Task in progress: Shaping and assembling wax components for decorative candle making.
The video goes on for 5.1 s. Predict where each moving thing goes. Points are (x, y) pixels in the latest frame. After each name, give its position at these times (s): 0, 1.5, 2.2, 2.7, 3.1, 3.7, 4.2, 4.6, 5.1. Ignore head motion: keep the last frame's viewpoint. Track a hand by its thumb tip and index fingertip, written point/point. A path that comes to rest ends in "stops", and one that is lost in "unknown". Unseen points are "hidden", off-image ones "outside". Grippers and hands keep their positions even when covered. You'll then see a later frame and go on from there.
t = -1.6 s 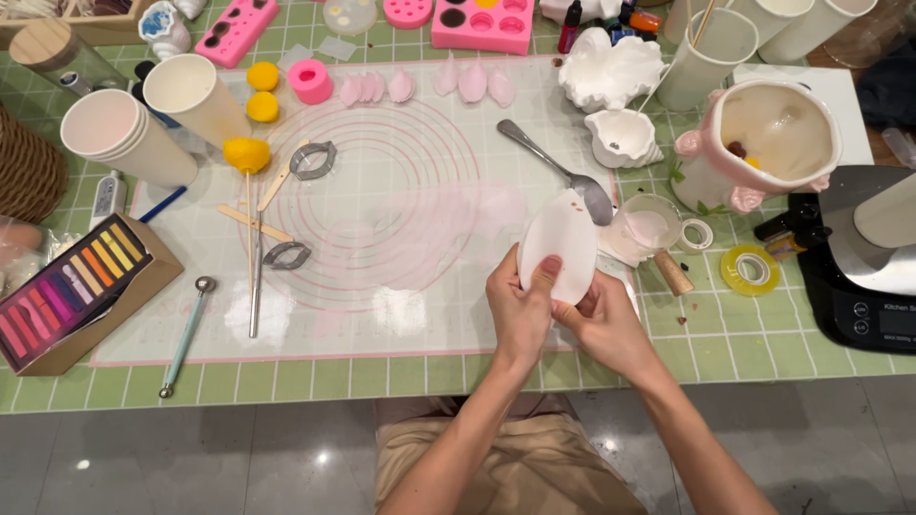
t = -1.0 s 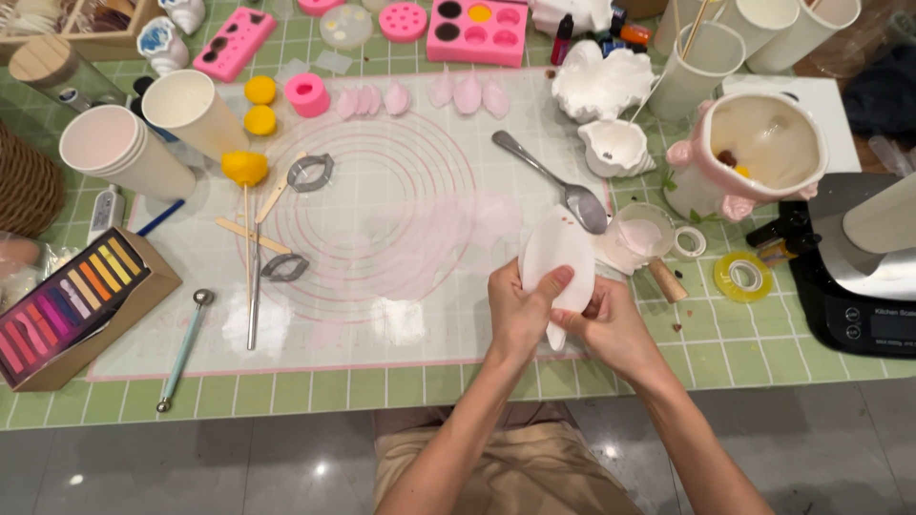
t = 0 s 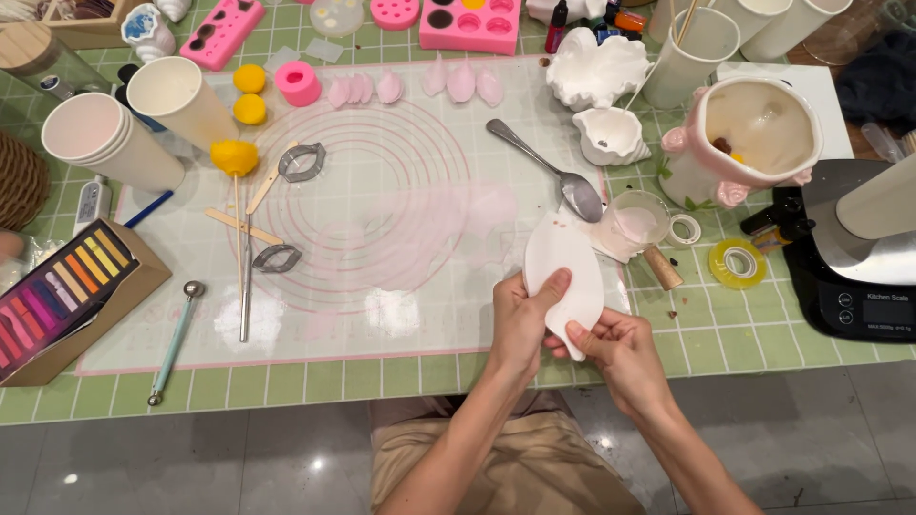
white leaf-shaped veiner mold, upper half: (564, 275) (573, 284) (572, 287) (546, 292) (547, 292) (526, 349) stops
white leaf-shaped veiner mold, lower half: hidden (572, 346) (575, 341) (592, 293) (594, 296) (557, 282) stops
thin pink wax petal: hidden hidden hidden (584, 323) (584, 324) (561, 287) (564, 297) (551, 301) (532, 296)
left hand: (565, 271)/(576, 287) (575, 310)/(532, 252) (572, 333)/(563, 316) (550, 348)/(558, 330) (581, 359)/(575, 347) (540, 308)/(550, 305) (531, 321)/(545, 324) (541, 323)/(543, 328) (444, 310)/(436, 323)
right hand: (568, 327)/(558, 320) (575, 332)/(561, 321) (585, 347)/(561, 329) (596, 360)/(578, 326) (595, 364)/(580, 326) (643, 303)/(612, 266) (581, 282)/(551, 242) (555, 284)/(520, 255) (553, 255)/(515, 232)

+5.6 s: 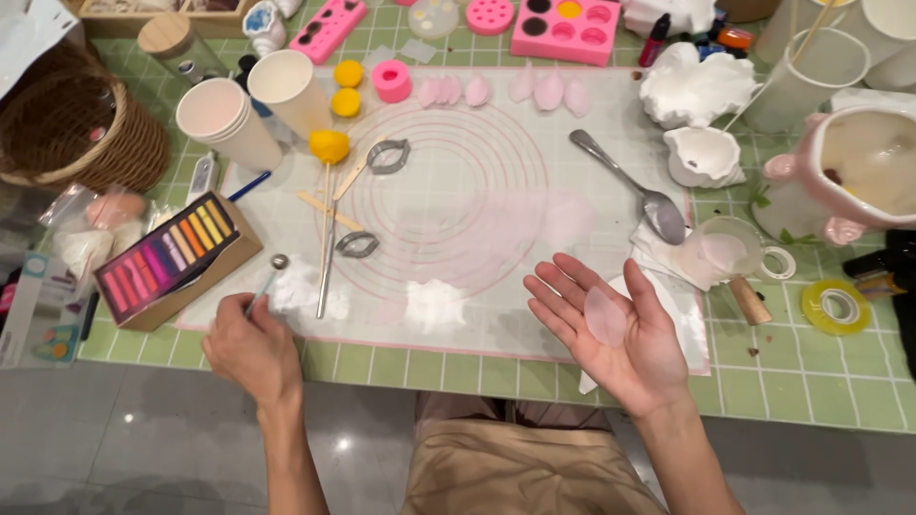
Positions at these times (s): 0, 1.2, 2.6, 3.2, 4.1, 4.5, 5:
thin pink wax petal: (605, 316) (643, 319) (646, 324) (660, 329) (648, 330) (636, 334) (639, 348)
teal-handled metal ball tool: (258, 300) (601, 342) (594, 328) (605, 333) (594, 335) (613, 317) (617, 310)
left hand: (268, 299)/(259, 301) (604, 347)/(588, 343) (589, 331)/(582, 339) (599, 341)/(594, 341) (588, 345)/(583, 330) (612, 318)/(613, 297) (636, 333)/(612, 301)
right hand: (631, 261)/(559, 260) (694, 270)/(606, 271) (682, 286)/(617, 292) (688, 285)/(642, 264) (660, 291)/(613, 286) (654, 299)/(611, 281) (680, 293)/(620, 269)

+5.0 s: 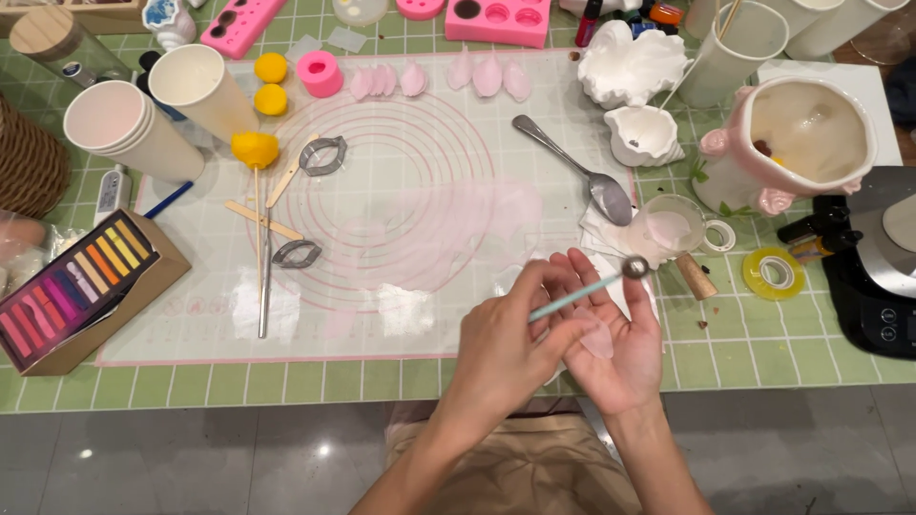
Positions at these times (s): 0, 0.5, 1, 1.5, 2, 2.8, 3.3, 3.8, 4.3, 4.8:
thin pink wax petal: (594, 335) (609, 322) (616, 322) (612, 315) (612, 315) (612, 318) (596, 311) (545, 326) (511, 309) (526, 326)
teal-handled metal ball tool: (570, 299) (556, 328) (561, 338) (564, 331) (564, 332) (566, 340) (215, 305) stops
left hand: (589, 321)/(565, 289) (546, 343)/(537, 339) (564, 343)/(547, 342) (563, 335)/(548, 346) (561, 332)/(542, 350) (558, 345)/(546, 357) (223, 317)/(213, 307) (351, 308)/(344, 282) (505, 291)/(498, 295) (507, 321)/(516, 299)
right hand: (630, 275)/(570, 256) (661, 260)/(597, 244) (675, 264)/(596, 249) (666, 265)/(589, 257) (674, 268)/(592, 256) (682, 274)/(592, 263) (611, 333)/(554, 232) (549, 347)/(512, 237) (519, 319)/(501, 278) (543, 325)/(512, 313)

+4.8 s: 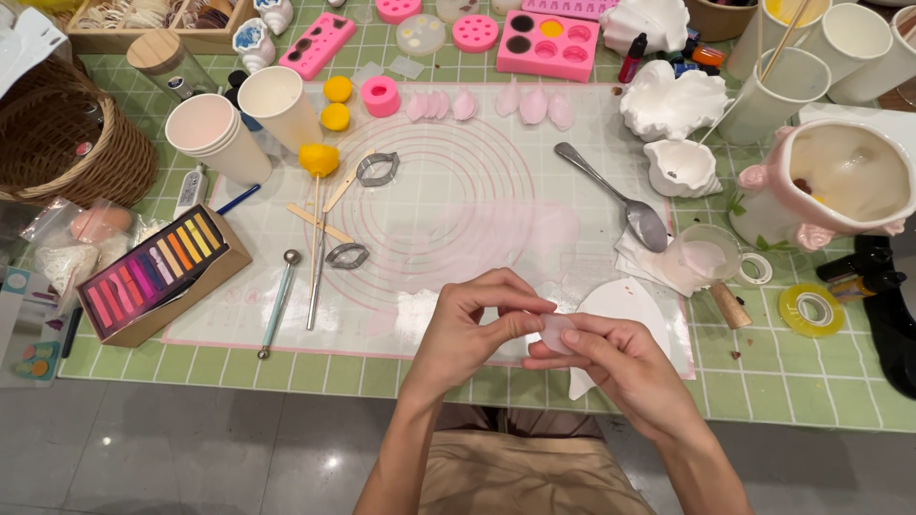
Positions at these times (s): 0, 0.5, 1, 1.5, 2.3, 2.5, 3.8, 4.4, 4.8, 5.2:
left hand: (540, 326)/(549, 306) (537, 338)/(545, 326) (545, 337)/(549, 329) (547, 325)/(550, 325) (560, 331)/(563, 312) (557, 330)/(560, 317) (543, 340)/(545, 332) (543, 319)/(544, 320) (542, 316)/(540, 319) (537, 309)/(533, 315)
right hand: (573, 335)/(543, 323) (568, 351)/(537, 348) (568, 349)/(538, 352) (570, 345)/(545, 347) (582, 338)/(565, 327) (577, 341)/(561, 332) (569, 351)/(546, 361) (568, 343)/(546, 345) (564, 342)/(542, 344) (561, 337)/(538, 339)

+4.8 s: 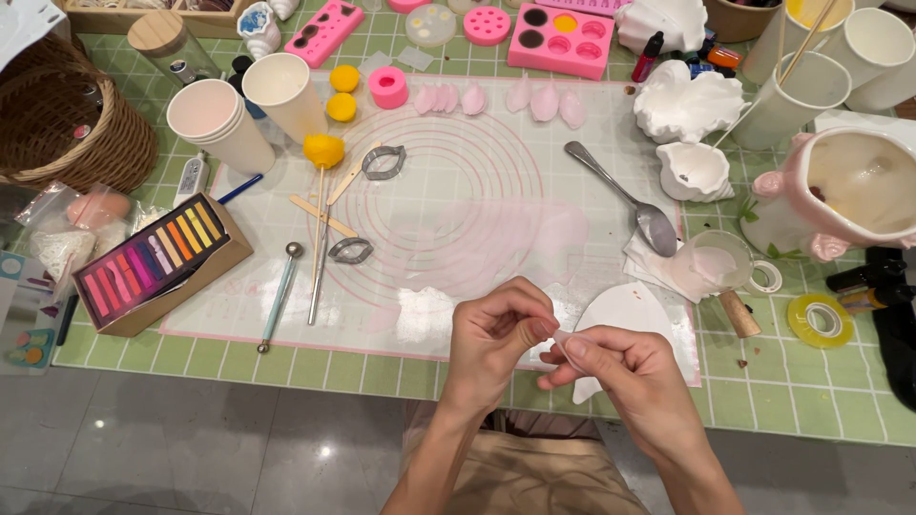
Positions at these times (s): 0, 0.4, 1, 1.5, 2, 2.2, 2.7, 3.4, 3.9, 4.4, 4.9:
thin pink wax petal: (564, 348) (560, 343) (571, 332) (567, 337) (566, 300) (560, 274) (423, 96) (414, 101) (418, 102) stops
left hand: (554, 323)/(552, 325) (549, 316)/(544, 322) (566, 329)/(567, 316) (553, 312)/(552, 313) (558, 300)/(558, 284) (546, 284)/(547, 274) (415, 106)/(406, 104) (417, 94)/(407, 106) (522, 113)/(519, 110) (463, 204)/(468, 189) (452, 209)/(455, 190)
right hand: (575, 349)/(551, 350) (572, 344)/(548, 344) (585, 336)/(575, 320) (561, 364)/(550, 333) (569, 330)/(552, 315) (565, 302)/(543, 293) (639, 265)/(617, 254) (673, 288)/(652, 275) (885, 313)/(872, 291) (668, 294)/(662, 268) (588, 225)/(594, 206)

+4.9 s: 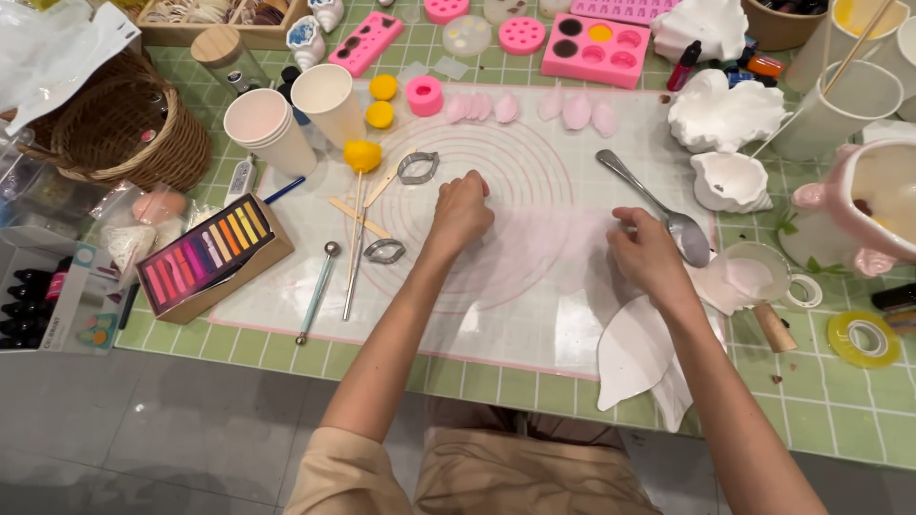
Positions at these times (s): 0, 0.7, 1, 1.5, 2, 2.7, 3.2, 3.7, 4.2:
translucent pink wax sheet with cutouts: (527, 249) (524, 245) (524, 246) (557, 264) (563, 262) (511, 235) (512, 238) (533, 245) (535, 245)
left hand: (478, 210)/(481, 192) (474, 211)/(480, 199) (469, 213)/(480, 193) (568, 226)/(599, 203) (588, 207)/(589, 199) (532, 154)/(531, 151) (538, 164)/(540, 141) (495, 257)/(518, 207) (504, 249)/(523, 206)
right hand: (612, 229)/(619, 211) (627, 231)/(618, 220) (629, 226)/(616, 219) (632, 224)/(616, 219) (598, 219)/(596, 217) (599, 188)/(545, 199) (547, 213)/(545, 169) (569, 208)/(546, 174) (578, 204)/(554, 165)

